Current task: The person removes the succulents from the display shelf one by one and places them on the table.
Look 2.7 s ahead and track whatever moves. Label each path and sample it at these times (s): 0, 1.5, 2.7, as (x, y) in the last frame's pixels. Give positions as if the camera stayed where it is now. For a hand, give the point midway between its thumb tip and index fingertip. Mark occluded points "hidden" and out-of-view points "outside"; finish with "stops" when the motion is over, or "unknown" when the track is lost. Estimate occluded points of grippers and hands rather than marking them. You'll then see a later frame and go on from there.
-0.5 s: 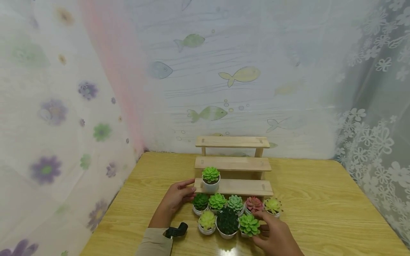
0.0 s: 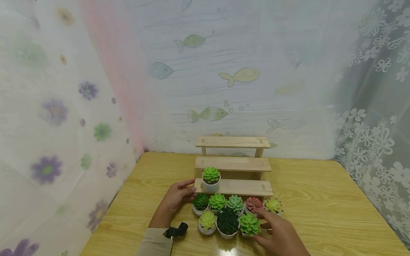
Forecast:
bright green rosette succulent in white pot: (211, 180) (211, 179) (249, 191)
right hand: (250, 224) (210, 179) (245, 189)

